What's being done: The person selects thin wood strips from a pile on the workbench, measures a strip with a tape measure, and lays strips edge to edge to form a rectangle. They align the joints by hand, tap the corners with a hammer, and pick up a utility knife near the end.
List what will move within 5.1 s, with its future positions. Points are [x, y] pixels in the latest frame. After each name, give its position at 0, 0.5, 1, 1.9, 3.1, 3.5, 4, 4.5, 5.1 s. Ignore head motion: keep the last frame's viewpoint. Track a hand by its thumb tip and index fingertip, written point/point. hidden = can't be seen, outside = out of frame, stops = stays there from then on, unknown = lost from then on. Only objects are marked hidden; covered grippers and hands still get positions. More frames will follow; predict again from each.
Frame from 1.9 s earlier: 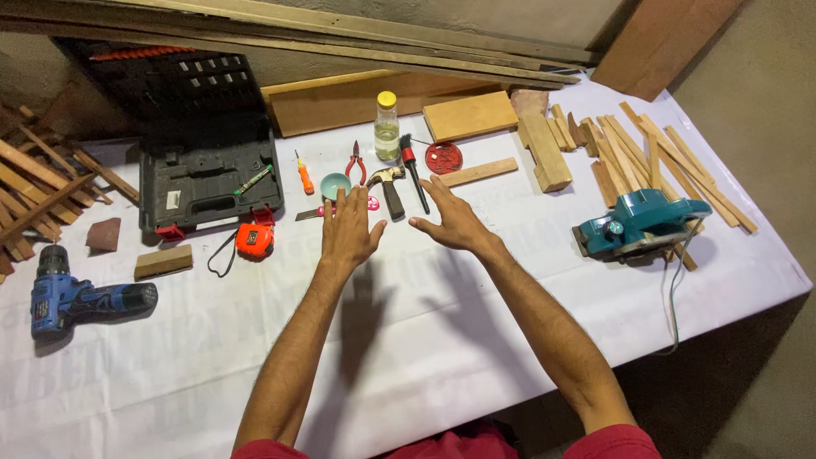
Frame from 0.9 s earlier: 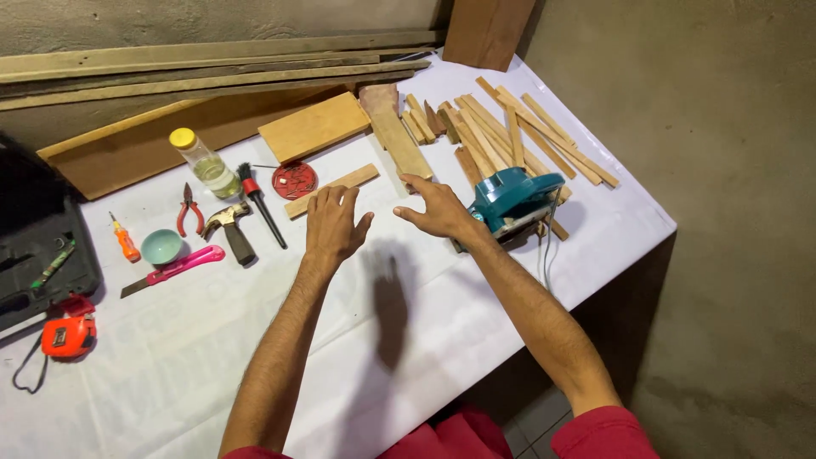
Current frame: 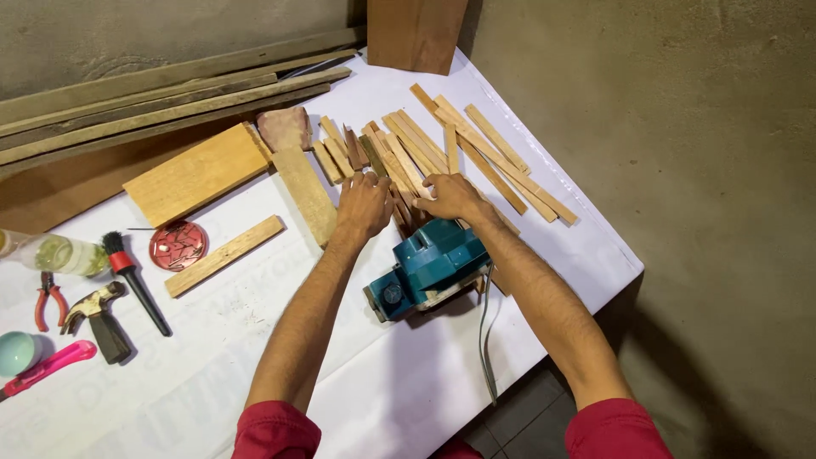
teal electric planer: [430, 269] [430, 269] [430, 269] [447, 245] [474, 307] [482, 320] [439, 311] [427, 306] [421, 308]
left hand: [392, 202]/[385, 185] [414, 191]/[420, 168] [415, 191]/[415, 164] [447, 280]/[431, 249] [494, 350]/[479, 327] [505, 364]/[492, 339] [460, 346]/[442, 326] [448, 332]/[418, 295] [448, 215]/[441, 203]
right hand: [417, 205]/[428, 182] [429, 202]/[433, 191] [430, 185]/[429, 167] [440, 264]/[461, 243] [520, 351]/[510, 315] [527, 365]/[525, 330] [468, 344]/[465, 309] [461, 315]/[454, 294] [480, 205]/[485, 204]

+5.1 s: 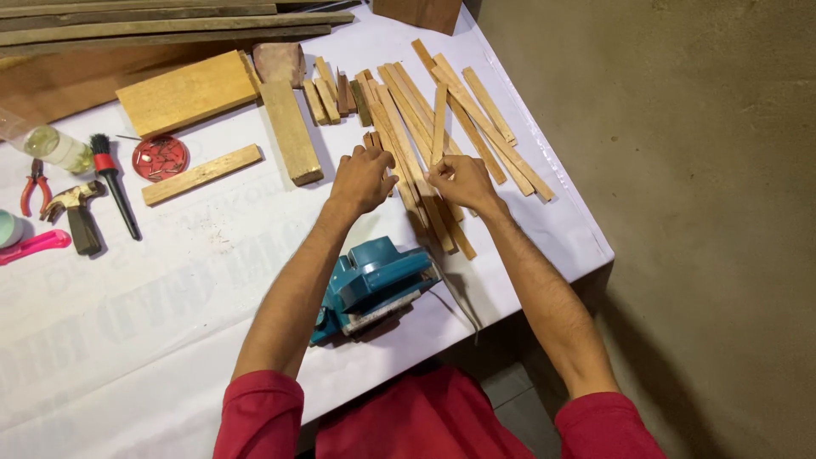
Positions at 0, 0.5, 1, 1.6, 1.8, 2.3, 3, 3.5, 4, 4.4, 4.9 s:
thin light wood strip: [414, 170] [414, 155] [411, 147] [316, 111] [246, 129] [28, 224] [8, 335] [15, 332] [24, 325] [29, 327] [41, 326]
left hand: [394, 181]/[389, 168] [396, 161]/[405, 140] [397, 146]/[408, 120] [301, 121]/[299, 87] [233, 141]/[218, 111] outside outside outside outside outside outside
right hand: [427, 176]/[435, 176] [415, 174]/[424, 157] [420, 154]/[419, 146] [333, 125]/[322, 119] [274, 156]/[263, 137] [74, 251]/[42, 223] [23, 327]/[12, 322] [30, 322]/[32, 312] [38, 299]/[47, 290] [42, 302]/[54, 294] [58, 306]/[52, 300]

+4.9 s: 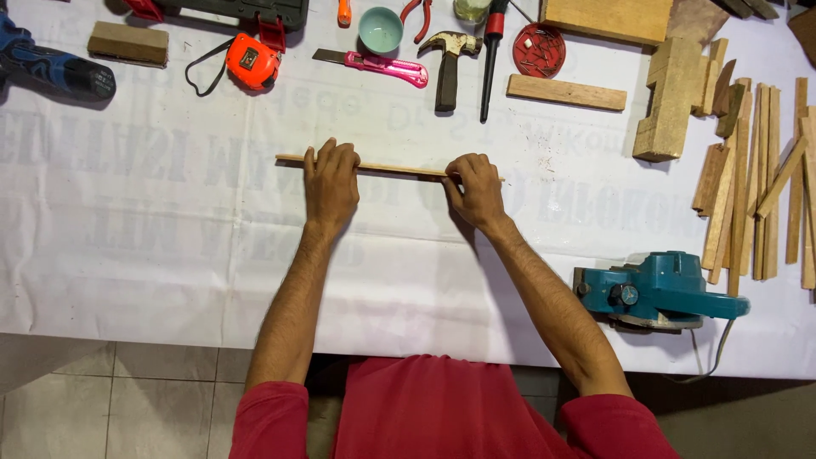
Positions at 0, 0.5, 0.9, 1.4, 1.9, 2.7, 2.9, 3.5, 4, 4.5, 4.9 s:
thin light wood strip: [388, 168] [385, 175] [371, 174] [369, 175] [370, 172] stops
left hand: [353, 169]/[355, 163] [384, 205]/[355, 159] [372, 205]/[361, 170] [368, 198]/[337, 165] [443, 205]/[418, 167] [602, 203]/[615, 170] [685, 209]/[705, 179] [771, 239]/[798, 221] [759, 253]/[790, 234] [779, 245]/outside [807, 214]/outside
right hand: [445, 178]/[449, 172] [432, 212]/[445, 176] [370, 213]/[382, 173] [420, 213]/[430, 178] [474, 212]/[492, 180] [636, 215]/[653, 200] [750, 231]/[758, 222] outside [807, 271]/[811, 267] outside outside

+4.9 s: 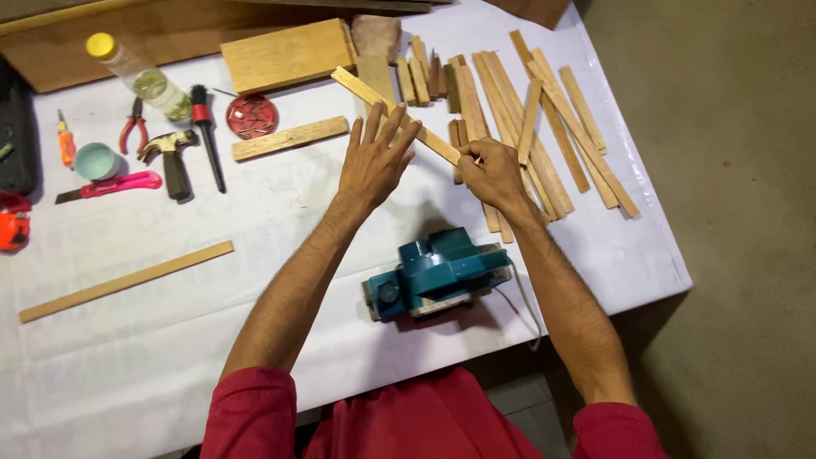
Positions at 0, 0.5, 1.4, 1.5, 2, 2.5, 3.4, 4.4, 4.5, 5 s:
thin light wood strip: [127, 280] [127, 280] [127, 280] [127, 280] [121, 283] [158, 260] [168, 248] [161, 248] [158, 249] [153, 245]
thin light wood strip: [440, 145] [201, 201] [76, 303] [86, 304] [68, 315] [68, 315] [68, 315] [68, 315] [68, 315] [76, 310]
left hand: [413, 156]/[417, 124] [141, 208]/[139, 193] [45, 326]/[25, 318] [53, 327]/[36, 316] [37, 311]/[30, 305] [86, 278]/[80, 273] [106, 265]/[98, 260] [105, 262]/[99, 252] [102, 264]/[97, 253] [69, 327]/[57, 314]
right hand: [465, 157]/[460, 153] [228, 201]/[227, 195] [100, 308]/[105, 290] [112, 305]/[116, 288] [122, 279]/[117, 270] [173, 248]/[167, 241] [195, 234]/[189, 228] [191, 232]/[192, 227] [192, 233]/[193, 228] [131, 290]/[138, 274]

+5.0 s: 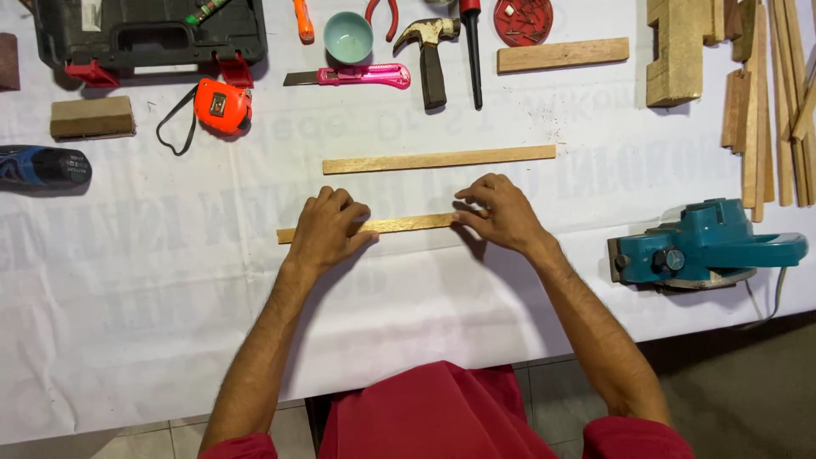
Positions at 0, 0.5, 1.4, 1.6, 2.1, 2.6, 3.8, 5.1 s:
thin light wood strip: [398, 224] [397, 240] [401, 236] [395, 226] [390, 221] [378, 229] [384, 226] [384, 226]
orange tape measure: [222, 106] [222, 106] [222, 106] [222, 106] [222, 106] [222, 106] [210, 95] [434, 196]
left hand: [378, 239]/[363, 220] [363, 260]/[347, 239] [360, 256]/[345, 237] [351, 232]/[336, 223] [339, 234]/[332, 229] [329, 255]/[318, 253] [235, 117]/[189, 75] [416, 190]/[409, 172]
right hand: [456, 218]/[459, 200] [448, 250]/[448, 238] [451, 255]/[453, 239] [449, 235]/[446, 224] [450, 227]/[446, 218] [436, 250]/[432, 242] [241, 110]/[239, 82] [410, 224]/[423, 181]

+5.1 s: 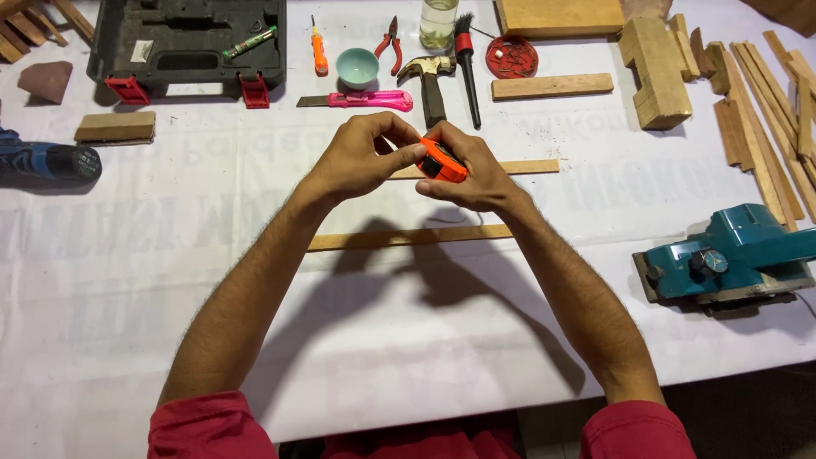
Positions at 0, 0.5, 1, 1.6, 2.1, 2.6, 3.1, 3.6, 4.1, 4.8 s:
orange tape measure: [441, 161] [450, 164] [521, 168] [574, 174] [577, 170] [573, 162] [479, 161] [325, 179] [206, 165] [188, 155]
left hand: [423, 151]/[414, 144] [355, 165]/[348, 167] [339, 174]/[327, 176] [341, 179]/[332, 179] [339, 178]/[330, 178] [331, 174]/[321, 172] [339, 168]/[329, 167] [303, 180]/[297, 179] [196, 172]/[193, 155] [172, 174]/[164, 161]
right hand: [419, 188]/[429, 154] [436, 183]/[425, 164] [507, 180]/[502, 174] [557, 177]/[556, 171] [562, 175]/[559, 170] [561, 170]/[560, 162] [463, 171]/[474, 159] [322, 209]/[335, 172] [214, 201]/[202, 150] [207, 189]/[194, 129]

